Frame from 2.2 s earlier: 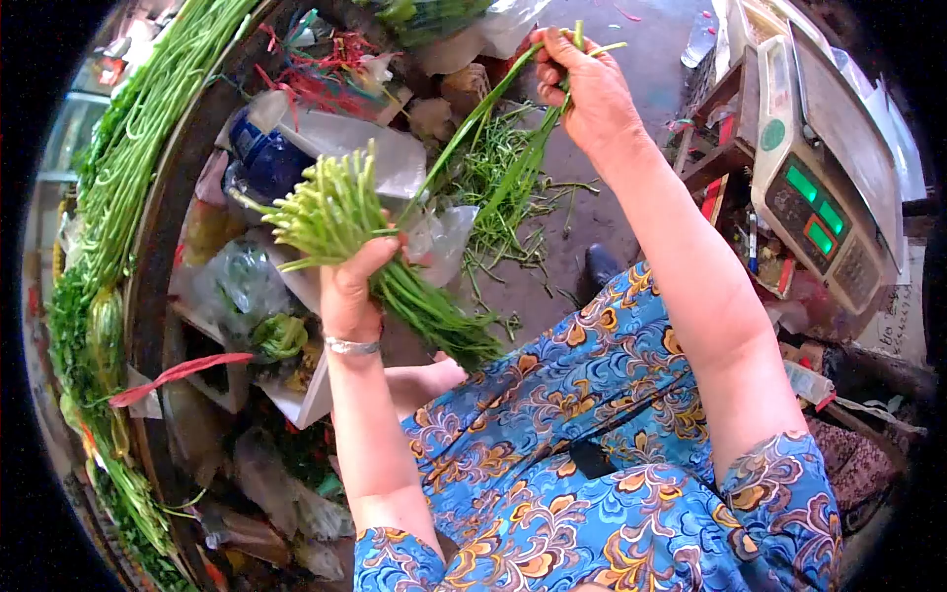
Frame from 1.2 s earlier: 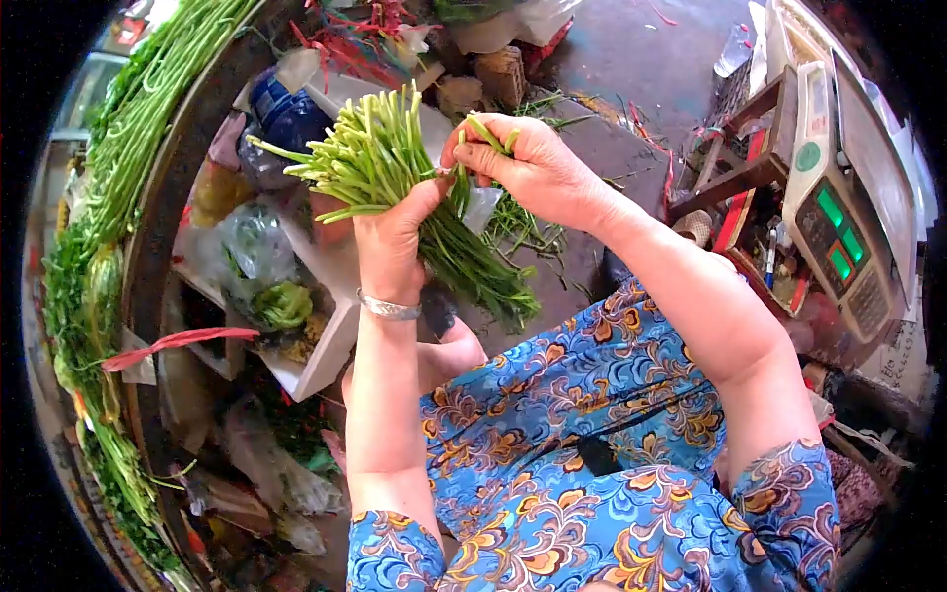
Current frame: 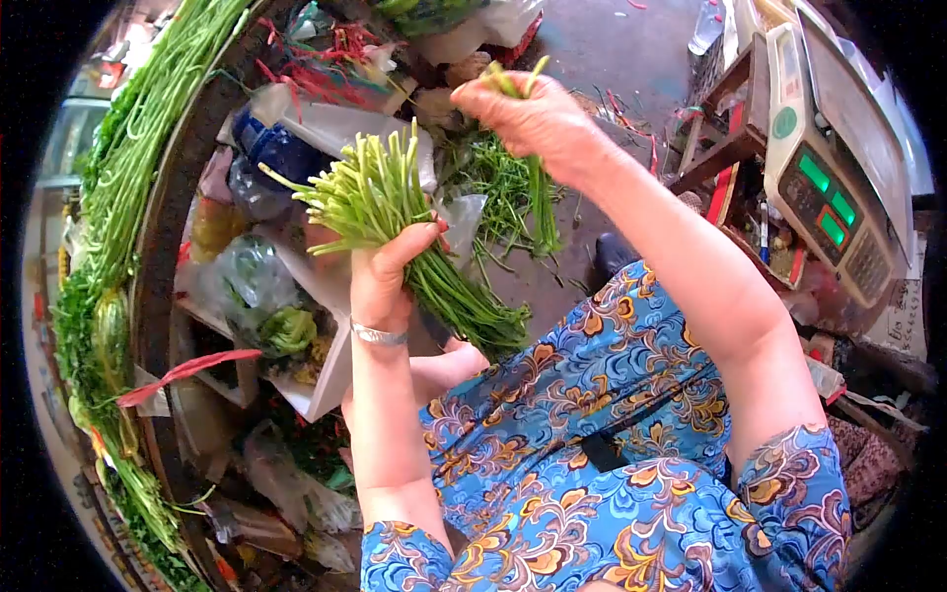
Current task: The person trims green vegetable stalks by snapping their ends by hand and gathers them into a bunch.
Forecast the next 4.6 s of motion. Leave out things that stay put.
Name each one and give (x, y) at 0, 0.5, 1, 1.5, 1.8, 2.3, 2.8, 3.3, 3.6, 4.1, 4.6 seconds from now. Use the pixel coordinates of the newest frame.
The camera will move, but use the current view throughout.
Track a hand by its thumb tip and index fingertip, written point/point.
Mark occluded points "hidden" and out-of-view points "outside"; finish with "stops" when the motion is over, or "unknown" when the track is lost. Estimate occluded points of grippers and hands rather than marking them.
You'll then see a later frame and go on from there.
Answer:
large bunch of green stalks: (410, 249) (408, 249) (382, 260) (408, 247) (425, 236) (427, 240) (388, 249) (349, 250) (415, 232) (416, 240) (383, 244)
small bunch of green stalks: (533, 151) (551, 113) (599, 88) (563, 112) (505, 155) (508, 157) (569, 100) (563, 80) (494, 168) (525, 138) (582, 108)
left hand: (430, 230)/(422, 199) (435, 232)/(423, 204) (380, 222)/(380, 196) (417, 221)/(416, 194) (445, 226)/(446, 184) (449, 232)/(454, 187) (402, 227)/(396, 196) (356, 221)/(353, 191) (430, 214)/(426, 181) (432, 220)/(426, 189) (394, 215)/(384, 189)
right hand: (464, 97)/(466, 107) (533, 33)/(526, 48) (621, 10)/(610, 16) (510, 42)/(519, 50) (429, 137)/(427, 135) (434, 123)/(449, 134) (555, 23)/(539, 29) (578, 10)/(556, 22) (414, 158)/(412, 150) (484, 69)/(486, 81) (536, 32)/(531, 44)

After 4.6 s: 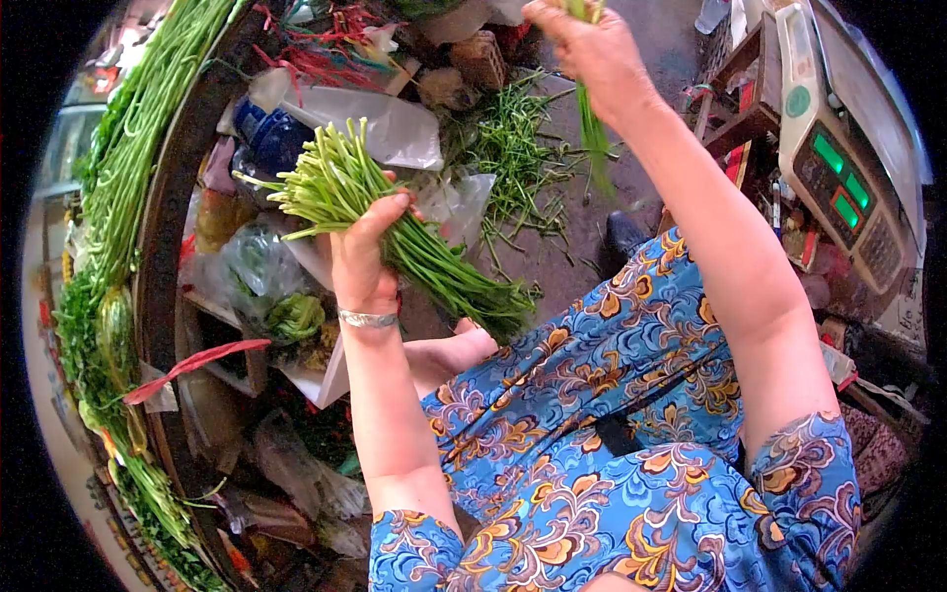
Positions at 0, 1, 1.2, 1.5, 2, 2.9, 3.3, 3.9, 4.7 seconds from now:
large bunch of green stalks: (388, 229) (403, 232) (363, 250) (367, 224) (422, 186) stops
small bunch of green stalks: (587, 86) (583, 84) (611, 72) (546, 112) (481, 132) (479, 132) (480, 130) (480, 121) (482, 108)
left hand: (397, 199)/(387, 173) (423, 212)/(411, 179) (365, 216)/(353, 194) (380, 187)/(362, 170) (450, 165)/(417, 133) (458, 178)/(434, 139) (459, 170)/(431, 132) (458, 173)/(434, 138) (443, 169)/(421, 152)
right hand: (538, 10)/(533, 22) outside/(560, 14) outside/(602, 1) (483, 48)/(496, 60) (433, 110)/(447, 116) (442, 108)/(458, 110) (440, 110)/(457, 112) unknown

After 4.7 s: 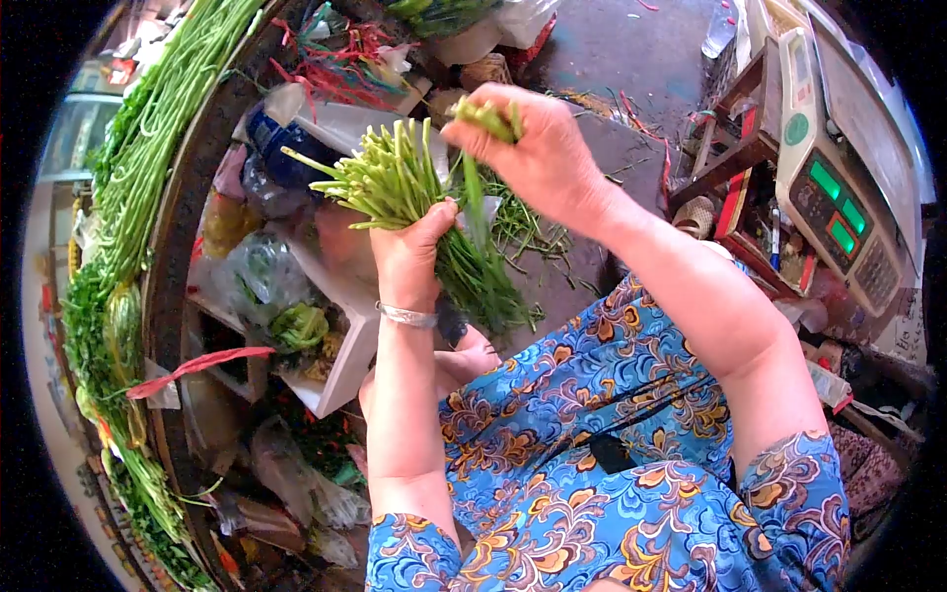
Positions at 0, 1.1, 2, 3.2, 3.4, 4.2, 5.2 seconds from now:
large bunch of green stalks: (432, 225) (421, 238) (333, 259) (427, 210) (431, 220) (399, 221) (405, 242)
small bunch of green stalks: (485, 155) (545, 139) (605, 94) (492, 162) (497, 159) (517, 154) (544, 155)
left hand: (450, 204)/(430, 186) (448, 226)/(436, 192) (330, 228)/(308, 211) (458, 200)/(435, 168) (466, 205)/(443, 172) (423, 203)/(405, 175) (418, 224)/(420, 173)
right hand: (451, 133)/(469, 128) (503, 67)/(506, 79) (607, 17)/(602, 27) (455, 119)/(463, 120) (456, 117)/(465, 117) (457, 128)/(475, 130) (465, 132)/(469, 124)

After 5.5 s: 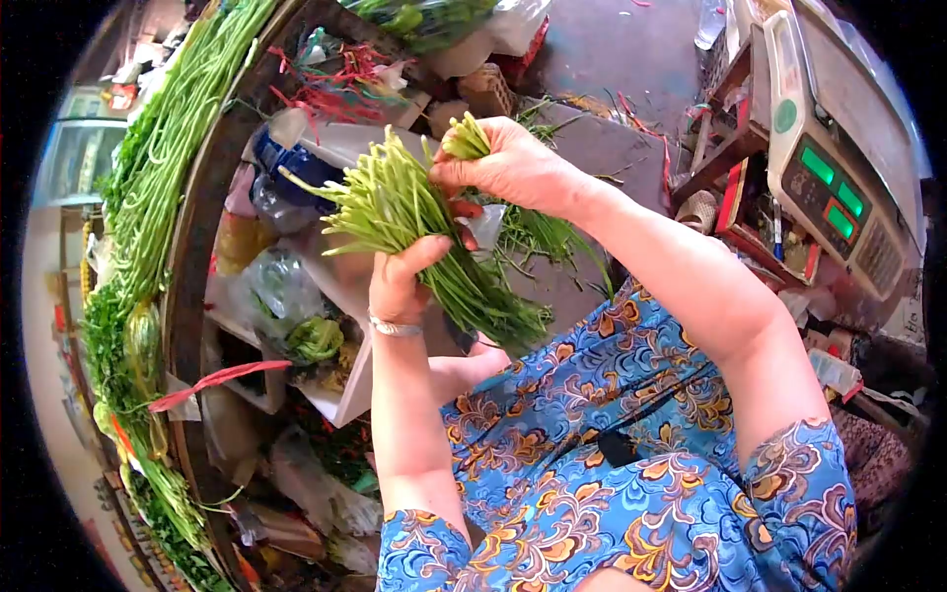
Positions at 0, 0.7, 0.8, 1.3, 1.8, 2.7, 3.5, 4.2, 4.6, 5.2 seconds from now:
large bunch of green stalks: (429, 249) (387, 253) (386, 254) (426, 252) (414, 250) (409, 254) (416, 247) (398, 238) (417, 241) (422, 241)
small bunch of green stalks: (511, 185) (545, 115) (553, 118) (504, 185) (516, 171) (512, 158) (523, 147) (503, 177) (496, 184) (496, 167)
left hand: (443, 243)/(450, 188) (403, 236)/(399, 210) (398, 237)/(396, 208) (435, 244)/(442, 194) (422, 234)/(428, 207) (418, 248)/(422, 211) (431, 228)/(423, 209) (414, 223)/(411, 201) (436, 217)/(434, 191) (446, 226)/(434, 207)
right hand: (432, 173)/(438, 173) (529, 44)/(521, 50) (515, 53)/(510, 53) (429, 178)/(437, 182) (455, 126)/(456, 137) (443, 128)/(443, 121) (477, 88)/(490, 102) (455, 127)/(454, 147) (446, 140)/(439, 155) (457, 116)/(457, 138)

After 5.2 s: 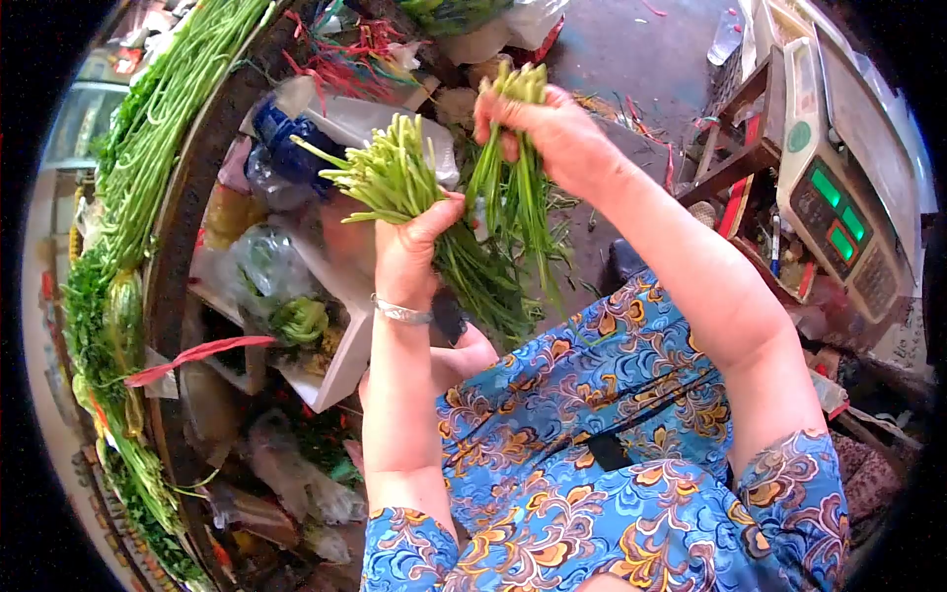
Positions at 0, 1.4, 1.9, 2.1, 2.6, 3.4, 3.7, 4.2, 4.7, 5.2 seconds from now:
large bunch of green stalks: (432, 222) (373, 231) (398, 226) (412, 228) (448, 238) (422, 224) (421, 225) (395, 230) (438, 234) (429, 230)
small bunch of green stalks: (521, 151) (581, 88) (552, 103) (527, 124) (524, 183) (537, 154) (524, 165) (547, 128) (528, 173) (525, 175)
left hand: (459, 207)/(448, 188) (382, 207)/(369, 179) (416, 210)/(413, 175) (428, 212)/(429, 166) (470, 236)/(493, 194) (435, 197)/(427, 182) (433, 199)/(428, 184) (406, 201)/(401, 189) (452, 219)/(466, 184) (447, 205)/(447, 184)
right hand: (487, 94)/(482, 118) (558, 52)/(541, 54) (526, 70)/(511, 71) (498, 98)/(491, 110) (460, 164)/(452, 156) (492, 94)/(499, 102) (470, 139)/(462, 122) (541, 52)/(527, 69) (468, 147)/(462, 140) (470, 148)/(482, 154)

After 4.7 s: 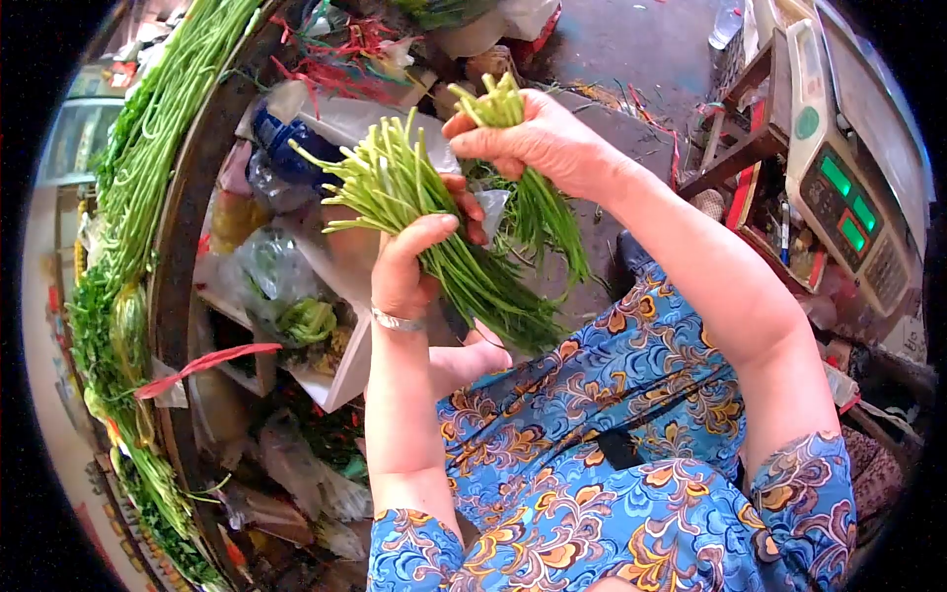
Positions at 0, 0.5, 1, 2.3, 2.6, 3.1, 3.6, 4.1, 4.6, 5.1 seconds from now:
large bunch of green stalks: (434, 237) (425, 233) (419, 233) (387, 226) (430, 216) (410, 222) (413, 221) (441, 237) (426, 225) (425, 226)
small bunch of green stalks: (524, 170) (521, 173) (524, 159) (537, 125) (519, 137) (534, 126) (544, 129) (526, 177) (526, 172) (530, 155)
left hand: (447, 221)/(461, 184) (442, 207)/(441, 184) (430, 203)/(427, 185) (417, 206)/(405, 187) (469, 206)/(461, 188) (442, 204)/(425, 192) (442, 208)/(428, 173) (460, 230)/(473, 181) (442, 202)/(448, 172) (433, 196)/(437, 184)
right hand: (458, 147)/(454, 139) (462, 147)/(475, 152) (471, 127)/(468, 123) (522, 64)/(513, 69) (495, 91)/(479, 96) (523, 62)/(504, 76) (516, 69)/(493, 89) (463, 159)/(456, 144) (468, 141)/(469, 142) (476, 109)/(475, 108)

